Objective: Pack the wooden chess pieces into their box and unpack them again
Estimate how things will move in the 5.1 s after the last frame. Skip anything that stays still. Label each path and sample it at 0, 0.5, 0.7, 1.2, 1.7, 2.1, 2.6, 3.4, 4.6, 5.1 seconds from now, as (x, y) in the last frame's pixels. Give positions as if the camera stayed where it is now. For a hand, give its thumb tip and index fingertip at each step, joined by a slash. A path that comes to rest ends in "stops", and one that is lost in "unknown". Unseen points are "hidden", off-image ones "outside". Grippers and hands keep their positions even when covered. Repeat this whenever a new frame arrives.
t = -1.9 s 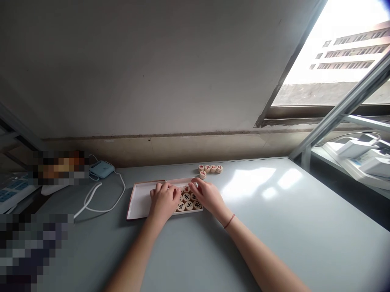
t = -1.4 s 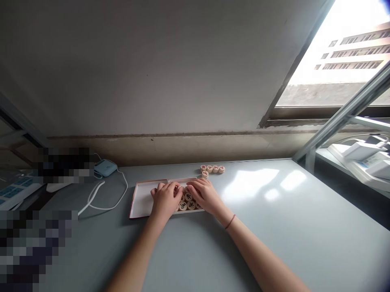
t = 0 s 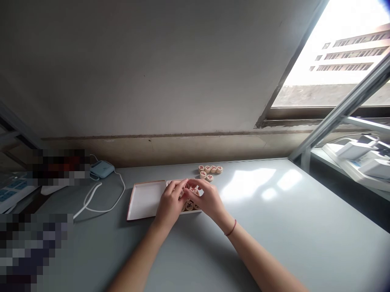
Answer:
round wooden chess piece: (185, 190) (211, 174) stops
round wooden chess piece: hidden hidden hidden hidden hidden hidden (192, 183) (216, 177) hidden hidden
round wooden chess piece: hidden hidden hidden hidden hidden hidden (186, 184) (190, 187) (217, 175) (216, 174)
left hand: (185, 191)/(191, 180) (184, 190)/(188, 179) (183, 189)/(188, 180) (182, 189)/(186, 181) (183, 190)/(186, 193) (186, 190)/(186, 193) (186, 184)/(186, 184) (186, 189)/(189, 183) (182, 189)/(187, 184) (187, 189)/(189, 194)
right hand: (187, 189)/(186, 185) (211, 176)/(210, 173) (212, 178)/(210, 176) (212, 178)/(210, 174) (194, 181)/(192, 184) (191, 184)/(190, 190) (195, 185)/(192, 179) (196, 183)/(195, 183) (217, 178)/(216, 175) (198, 179)/(196, 181)

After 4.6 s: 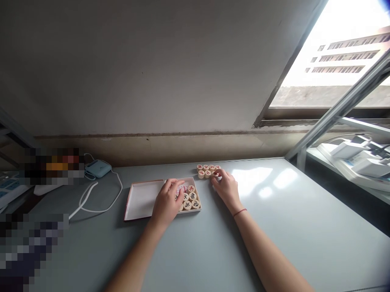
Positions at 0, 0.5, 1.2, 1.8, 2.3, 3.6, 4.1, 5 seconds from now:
round wooden chess piece: hidden hidden (188, 181) (220, 177) (221, 176) hidden hidden hidden
round wooden chess piece: hidden hidden (183, 180) (174, 181) (183, 186) (221, 174) stops
left hand: (180, 189)/(185, 183) (185, 188)/(187, 193) (187, 182)/(187, 181) (174, 184)/(177, 177) (183, 189)/(185, 182) (182, 189)/(184, 182) (170, 185)/(170, 192) (170, 196)/(172, 201)
right hand: (215, 178)/(214, 175) (196, 178)/(194, 180) (190, 186)/(186, 179) (221, 176)/(222, 176) (189, 185)/(191, 184) (222, 177)/(220, 175) (194, 182)/(192, 185) (190, 187)/(193, 197)

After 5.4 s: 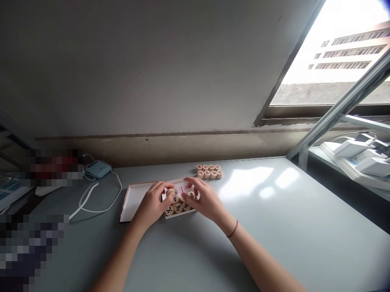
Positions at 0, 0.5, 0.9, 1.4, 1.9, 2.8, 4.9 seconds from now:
round wooden chess piece: (171, 192) (168, 183) (174, 188) (211, 178) (206, 181) (203, 180) (203, 179)
left hand: (172, 192)/(175, 191) (170, 184)/(167, 178) (177, 191)/(176, 182) (178, 194)/(181, 186) (173, 193)/(178, 189) (173, 193)/(178, 192) unknown
right hand: (185, 193)/(183, 183) (204, 183)/(200, 177) (194, 184)/(194, 183) (208, 181)/(204, 176) (209, 186)/(207, 181) (204, 183)/(203, 182) (203, 269)/(201, 232)

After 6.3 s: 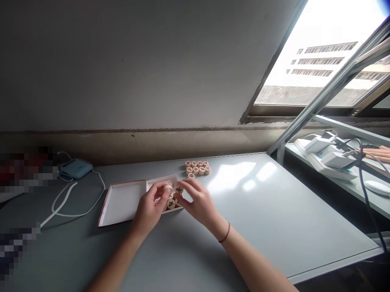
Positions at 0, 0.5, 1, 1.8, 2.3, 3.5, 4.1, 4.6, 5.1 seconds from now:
round wooden chess piece: (178, 191) (200, 180) (200, 180) hidden hidden hidden hidden hidden hidden
round wooden chess piece: (168, 188) (160, 184) (177, 192) (200, 177) (198, 176) stops
round wooden chess piece: hidden hidden hidden hidden hidden (180, 192) (204, 180) stops
round wooden chess piece: hidden hidden hidden hidden hidden (175, 191) (164, 186) (179, 194) (207, 179)
left hand: (169, 189)/(169, 187) (165, 188)/(162, 180) (176, 198)/(178, 187) (170, 195)/(174, 184) (166, 194)/(171, 186) (175, 191)/(175, 190) (166, 190)/(165, 182) (177, 198)/(180, 188) (175, 197)/(176, 183)
right hand: (181, 191)/(177, 184) (199, 181)/(198, 181) (178, 197)/(175, 191) (204, 182)/(201, 180) (200, 179)/(199, 178) (180, 194)/(177, 189) (203, 181)/(202, 182) (181, 195)/(180, 192) (208, 181)/(208, 183)

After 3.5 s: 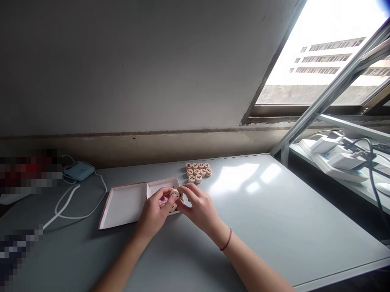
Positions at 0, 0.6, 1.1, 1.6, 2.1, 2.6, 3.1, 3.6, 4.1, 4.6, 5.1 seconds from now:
round wooden chess piece: (180, 195) (204, 183) (205, 184) (205, 184) hidden hidden hidden hidden hidden hidden hidden
round wooden chess piece: (174, 194) (164, 189) (179, 197) (208, 181) (207, 179) stops
round wooden chess piece: hidden hidden hidden hidden hidden hidden hidden (176, 192) (171, 190) (174, 194) (208, 176)
left hand: (174, 194)/(175, 193) (166, 193)/(165, 185) (177, 201)/(180, 191) (175, 200)/(176, 185) (174, 200)/(176, 186) (174, 200)/(175, 186) (170, 194)/(172, 196) (177, 194)/(178, 194) (173, 193)/(171, 187) (176, 197)/(176, 190) (181, 204)/(180, 192)
right hand: (180, 197)/(177, 192) (204, 184)/(203, 184) (181, 198)/(179, 195) (208, 184)/(208, 185) (209, 184)/(206, 181) (208, 182)/(207, 182) (188, 189)/(187, 190) (188, 193)/(182, 191) (206, 179)/(204, 174) (204, 180)/(204, 180) (204, 180)/(202, 175)

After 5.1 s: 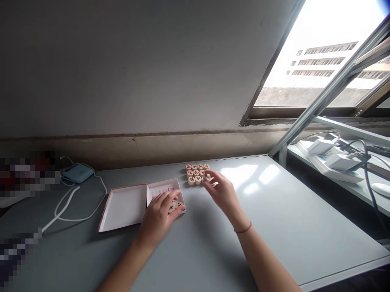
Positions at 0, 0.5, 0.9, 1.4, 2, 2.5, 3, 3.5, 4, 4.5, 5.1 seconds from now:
round wooden chess piece: hidden hidden hidden hidden hidden (179, 204) (194, 192) hidden hidden hidden hidden
round wooden chess piece: hidden hidden hidden hidden (154, 215) (172, 200) (161, 190) (181, 196) (193, 191) stops
left hand: (182, 205)/(181, 193) (177, 202)/(178, 191) (164, 197)/(169, 193) (150, 206)/(155, 212) (153, 214)/(154, 215) (173, 202)/(174, 197) (165, 193)/(163, 187) (177, 204)/(184, 193) (172, 202)/(179, 195) (170, 201)/(176, 197) (161, 199)/(169, 197)
right hand: (204, 181)/(203, 176) (215, 183)/(214, 181) (212, 180)/(212, 177) (174, 201)/(177, 207) (176, 200)/(176, 202) (178, 203)/(175, 198) (193, 194)/(192, 188) (180, 197)/(180, 194) (195, 194)/(191, 189) (195, 192)/(192, 189) (193, 191)/(192, 188)

